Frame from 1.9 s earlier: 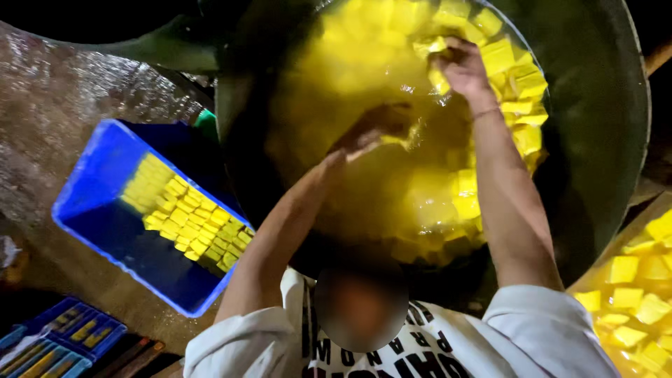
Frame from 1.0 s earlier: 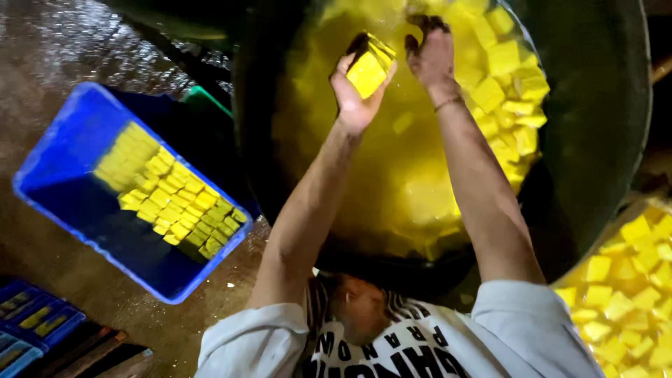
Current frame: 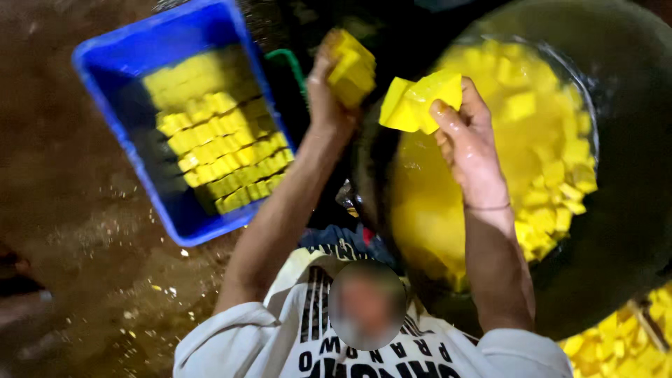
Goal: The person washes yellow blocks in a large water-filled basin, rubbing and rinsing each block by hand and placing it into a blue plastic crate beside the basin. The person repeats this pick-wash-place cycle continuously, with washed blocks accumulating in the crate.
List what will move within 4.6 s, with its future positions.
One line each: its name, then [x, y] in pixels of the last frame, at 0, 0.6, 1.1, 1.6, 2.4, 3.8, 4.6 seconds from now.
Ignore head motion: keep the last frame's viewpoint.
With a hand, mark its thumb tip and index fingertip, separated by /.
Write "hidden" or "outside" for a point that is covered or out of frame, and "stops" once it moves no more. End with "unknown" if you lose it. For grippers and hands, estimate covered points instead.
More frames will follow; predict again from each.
stack of yellow blocks: [351, 69] [277, 126] hidden hidden hidden hidden hidden
stack of yellow blocks: hidden hidden hidden hidden hidden [466, 117] [476, 93]
left hand: [336, 54]/[342, 33] [261, 101]/[284, 89] [201, 68]/[222, 72] [240, 87]/[244, 97] [395, 210]/[400, 204] [469, 129]/[477, 116] [465, 73]/[487, 70]
right hand: [434, 106]/[434, 85] [254, 135]/[258, 85] [212, 72]/[224, 59] [262, 133]/[266, 113] [427, 213]/[438, 197] [507, 117]/[513, 111] [507, 60]/[513, 67]

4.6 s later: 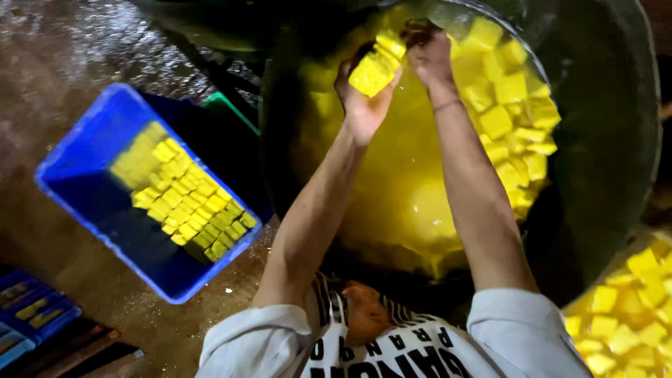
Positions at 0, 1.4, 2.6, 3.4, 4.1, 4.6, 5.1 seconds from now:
stack of yellow blocks: [376, 67] [242, 128] hidden hidden hidden hidden hidden
left hand: [354, 52]/[374, 39] [224, 117]/[236, 91] [191, 185]/[186, 183] [394, 188]/[404, 172] [384, 239]/[392, 236] [395, 164]/[408, 158] [435, 135]/[434, 109]
right hand: [397, 17]/[412, 19] [244, 150]/[243, 131] [149, 181]/[155, 172] [441, 209]/[453, 191] [419, 229]/[420, 226] [452, 234]/[444, 227] [478, 120]/[488, 103]

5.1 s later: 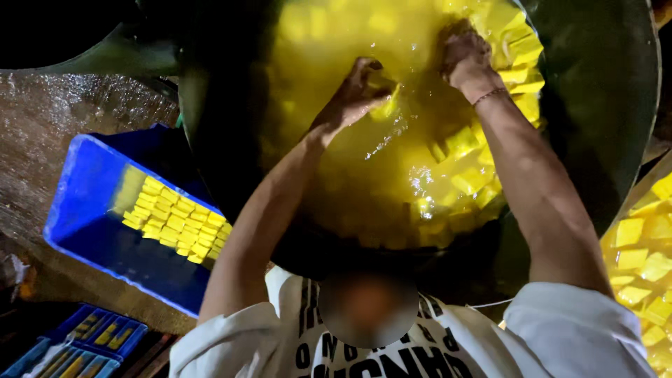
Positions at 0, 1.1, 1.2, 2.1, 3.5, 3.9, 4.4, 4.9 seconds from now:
stack of yellow blocks: [385, 102] [378, 62] [359, 50] [177, 131] hidden hidden hidden hidden
left hand: [391, 99]/[384, 70] [356, 48]/[379, 38] [334, 33]/[353, 20] [139, 145]/[141, 101] [152, 164]/[171, 158] [170, 158]/[175, 159] [371, 182]/[378, 171] [384, 180]/[387, 171]
right hand: [440, 66]/[447, 42] [454, 142]/[452, 124] [454, 148]/[447, 133] [373, 85]/[371, 75] [129, 169]/[115, 148] [202, 230]/[198, 210] [421, 204]/[428, 187] [437, 184]/[439, 170]

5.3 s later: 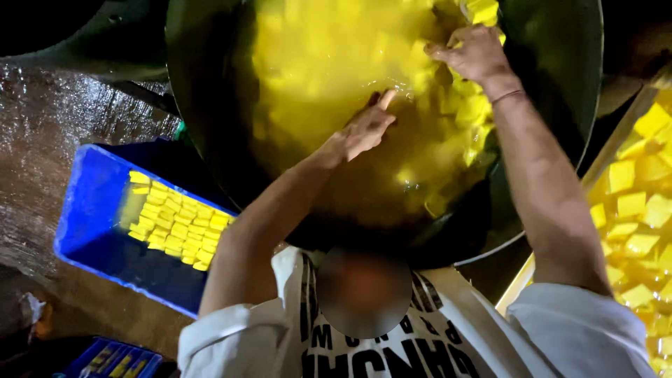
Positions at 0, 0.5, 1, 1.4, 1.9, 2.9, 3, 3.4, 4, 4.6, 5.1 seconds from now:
stack of yellow blocks: hidden [384, 76] [393, 70] [357, 41] [285, 66] [166, 215] [170, 221] [131, 207] hidden hidden hidden
left hand: [384, 125]/[389, 114] [381, 71]/[387, 58] [378, 52]/[396, 48] [328, 27]/[346, 16] [237, 55]/[255, 38] [162, 204]/[174, 183] [150, 207]/[170, 188] [179, 210]/[183, 209] [173, 200]/[154, 207] [385, 180]/[393, 169] [390, 145]/[395, 135]
right hand: [435, 58]/[447, 48] [426, 70]/[429, 50] [385, 71]/[400, 35] [421, 113]/[429, 88] [424, 147]/[428, 141] [156, 234]/[102, 205] [152, 238]/[136, 216] [124, 219]/[131, 208] [206, 218]/[203, 205] [419, 159]/[422, 140] [424, 110]/[423, 98]

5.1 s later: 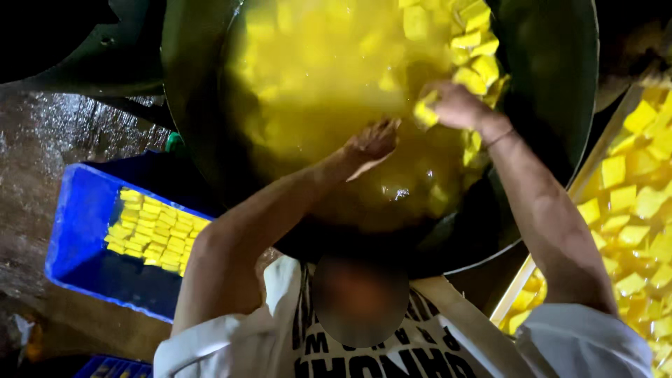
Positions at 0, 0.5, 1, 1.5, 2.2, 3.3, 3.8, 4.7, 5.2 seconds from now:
stack of yellow blocks: hidden [396, 84] [369, 62] [323, 31] [209, 83] [233, 245] [258, 226] hidden hidden
left hand: [389, 145]/[393, 134] [386, 87]/[386, 76] [348, 30]/[364, 20] [293, 25]/[314, 3] [185, 90]/[177, 67] [198, 235]/[221, 211] [239, 217]/[262, 214] [391, 187]/[395, 182] [386, 99]/[386, 100]
right hand: [423, 108]/[421, 95] [410, 36]/[415, 21] [375, 59]/[381, 45] [388, 81]/[392, 61] [283, 82]/[258, 66] [223, 264]/[209, 242] [251, 238]/[252, 213] [419, 167]/[419, 153] [388, 43]/[390, 27]

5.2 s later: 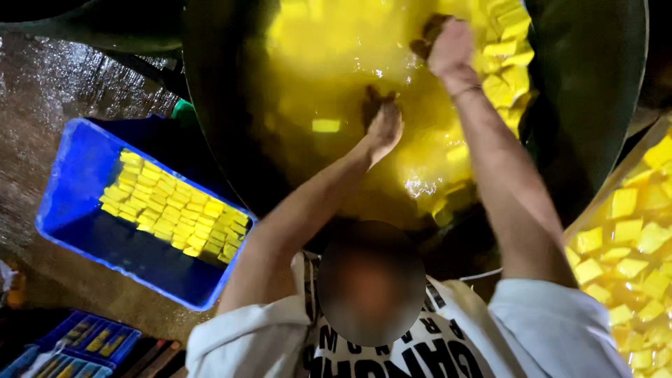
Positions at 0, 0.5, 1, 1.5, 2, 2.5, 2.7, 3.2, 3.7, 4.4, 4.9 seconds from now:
stack of yellow blocks: hidden [367, 64] [372, 57] [378, 50] [398, 57] [306, 1] [273, 4] [157, 74] [175, 115] [215, 201] [216, 243]
left hand: [395, 97]/[395, 98] [358, 46]/[371, 48] [343, 29]/[358, 27] [364, 27]/[371, 21] [378, 35]/[400, 27] outside [222, 7]/outside [116, 92]/[118, 52] [141, 128]/[141, 97] [207, 183]/[216, 157] [178, 253]/[195, 232]
right hand: [405, 39]/[410, 22] [415, 51]/[419, 35] [287, 105]/[281, 76] [472, 79]/[474, 60] [407, 57]/[417, 36] unknown

